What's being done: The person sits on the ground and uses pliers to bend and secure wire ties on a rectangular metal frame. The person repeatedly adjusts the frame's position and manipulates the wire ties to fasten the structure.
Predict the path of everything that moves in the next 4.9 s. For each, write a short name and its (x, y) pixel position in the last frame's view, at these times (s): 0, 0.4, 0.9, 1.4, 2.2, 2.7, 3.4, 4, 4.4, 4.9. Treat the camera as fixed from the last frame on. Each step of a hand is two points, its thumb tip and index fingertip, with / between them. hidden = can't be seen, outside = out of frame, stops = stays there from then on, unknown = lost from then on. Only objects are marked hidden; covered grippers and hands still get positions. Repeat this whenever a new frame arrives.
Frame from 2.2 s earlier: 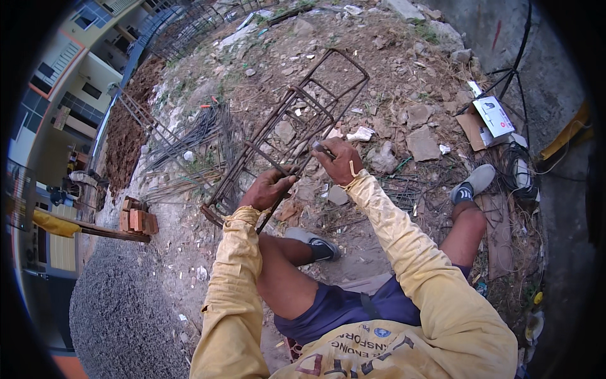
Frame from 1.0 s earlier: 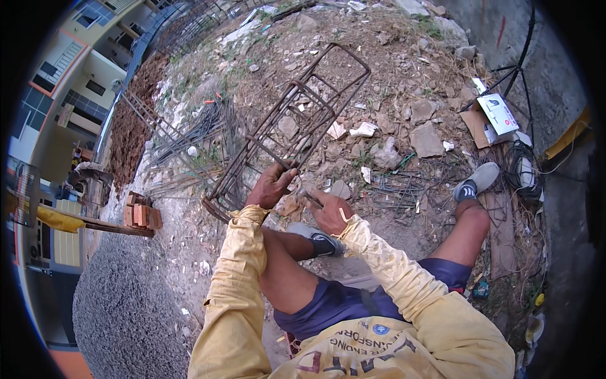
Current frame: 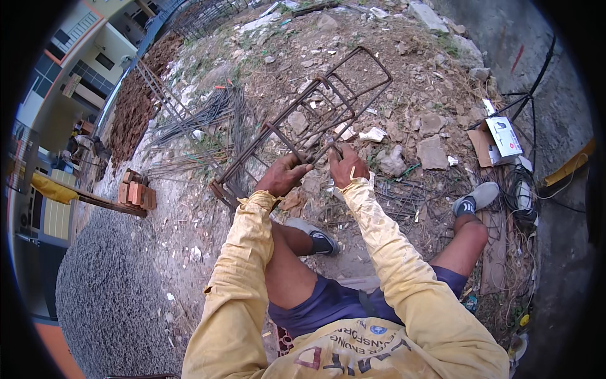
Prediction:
metal pliers: (335, 149) (354, 238) (403, 246) (347, 193) (349, 167) (346, 174) (341, 184) (340, 183) (341, 176) (342, 174)
left hand: (311, 166)/(312, 164) (309, 163)/(311, 162) (304, 153)/(306, 163) (304, 152)/(306, 160) stops
right hand: (331, 154)/(340, 154) (349, 205)/(341, 211) (389, 223)/(390, 218) (362, 210)/(352, 188) (379, 180)/(366, 158) (366, 193)/(370, 185) (358, 202)/(361, 193) (356, 203)/(358, 194) (357, 199)/(360, 191) (361, 197)/(363, 189)

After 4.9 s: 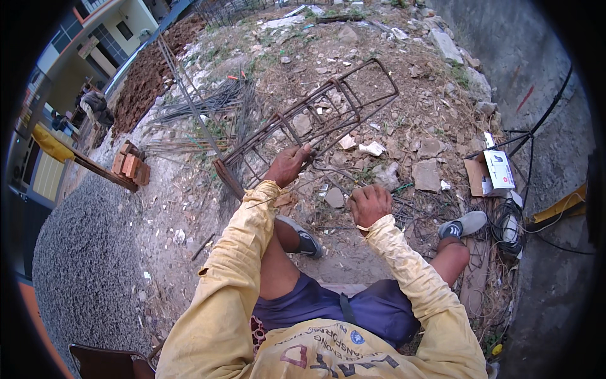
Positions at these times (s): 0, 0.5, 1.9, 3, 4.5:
metal pliers: (338, 178) (338, 179) (347, 161) (347, 178) (347, 197)
left hand: (309, 147)/(309, 156) (309, 148)/(306, 157) (311, 139)/(310, 152) (329, 204)/(322, 198) (374, 249)/(382, 249)
right hand: (353, 203)/(356, 195) (354, 202)/(356, 194) (370, 169)/(372, 156) (360, 195)/(360, 190) (360, 190)/(345, 210)

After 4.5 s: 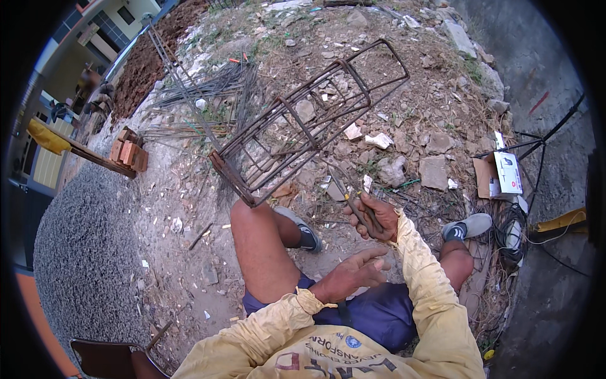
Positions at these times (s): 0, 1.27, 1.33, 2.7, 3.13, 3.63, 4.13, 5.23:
rusty rebar cage frame: (311, 119) (311, 119) (311, 119) (314, 120) (309, 139) (335, 159) (354, 155) (363, 170)
metal pliers: (350, 197) (352, 197) (352, 200) (387, 206) (356, 202) (389, 214) (387, 223) (445, 221)
left hand: (376, 259)/(384, 257) (340, 189)/(345, 194) (336, 185)/(345, 192) (208, 130)/(229, 140) (252, 141)/(265, 156) (292, 202)/(278, 190) (209, 110)/(224, 112) (293, 143)/(302, 146)
right hand: (365, 191)/(347, 211) (352, 205)/(343, 208) (356, 204)/(344, 206) (380, 196)/(381, 202) (358, 184)/(350, 187) (392, 220)/(378, 223) (392, 223)/(392, 230) (443, 211)/(439, 217)

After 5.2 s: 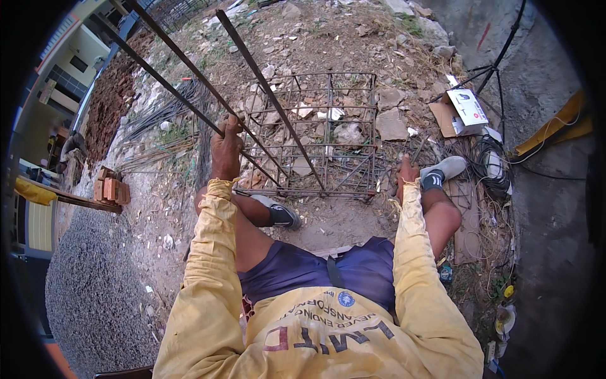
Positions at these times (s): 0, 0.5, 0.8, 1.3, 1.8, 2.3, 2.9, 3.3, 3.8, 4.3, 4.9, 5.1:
metal pliers: (412, 163) (411, 173) (408, 164) (395, 160) (343, 209) (326, 219) (328, 205) (318, 208) (319, 206) (344, 208) (328, 204) (318, 192)
left hand: (232, 117)/(243, 120) (239, 117)/(247, 122) (242, 119)/(246, 123) (242, 120)/(245, 124) (305, 208)/(300, 195) (286, 204)/(303, 197) (292, 203)/(302, 201) (278, 207)/(287, 204) (263, 192)/(268, 194) (278, 167)/(278, 174) (290, 171)/(295, 175) (277, 168)/(282, 173)
right hand: (406, 153)/(405, 161) (414, 164)/(406, 173) (400, 160)/(401, 169) (385, 162)/(385, 170) (339, 216)/(348, 212) (324, 232)/(327, 232) (324, 218)/(326, 203) (309, 219)/(317, 220) (315, 217)/(320, 216) (340, 220)/(346, 221) (320, 206)/(325, 210) (311, 194)/(315, 200)

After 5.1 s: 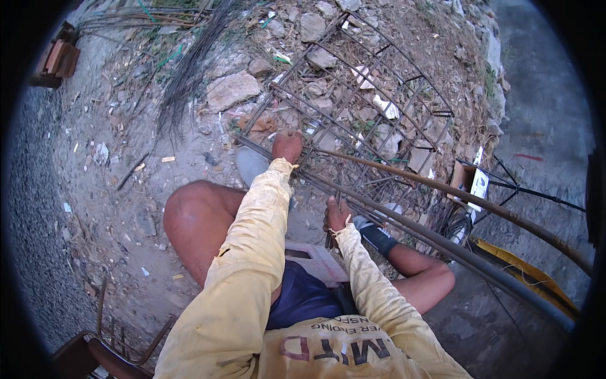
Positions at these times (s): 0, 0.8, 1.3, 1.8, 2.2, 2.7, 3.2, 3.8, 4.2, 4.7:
metal pliers: (338, 199) (326, 215) (343, 191) (346, 187) (341, 153) (342, 145) (338, 141) stops
left hand: (299, 133)/(297, 139) (321, 168)/(311, 171) (304, 137)/(297, 145) (314, 134)/(310, 141) (313, 133)/(312, 139) (295, 128)/(297, 132) (312, 156)/(311, 152) (317, 160)/(309, 148) (315, 162)/(302, 153) (312, 161)/(309, 160)
right hand: (330, 197)/(328, 204) (328, 193)/(329, 193) (334, 191)/(337, 191) (341, 175)/(345, 177) (327, 155)/(334, 155) (326, 153)/(332, 150) (322, 151)/(330, 149) stops

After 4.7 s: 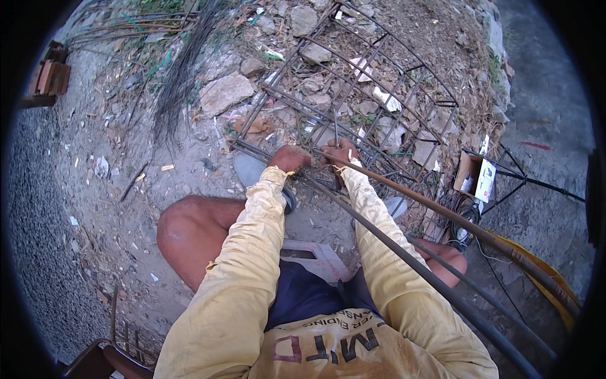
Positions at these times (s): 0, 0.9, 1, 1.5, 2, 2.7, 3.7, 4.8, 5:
metal pliers: (337, 138) (340, 140) (347, 139) (369, 168) hidden hidden (323, 170) (318, 176) (316, 175)
left hand: (311, 162)/(309, 160) (294, 153)/(295, 150) (289, 141)/(291, 136) (317, 134)/(313, 131) (319, 127)/(320, 130) (316, 128)/(313, 128) (290, 150)/(286, 147) (294, 143)/(298, 136) (291, 146)/(294, 140)
right hand: (324, 148)/(328, 143) (326, 148)/(333, 144) (330, 148)/(336, 144) (363, 168)/(361, 167) (370, 167)/(374, 169) (359, 173)/(359, 178) (323, 160)/(331, 156) (322, 160)/(327, 157) (320, 159)/(323, 157)

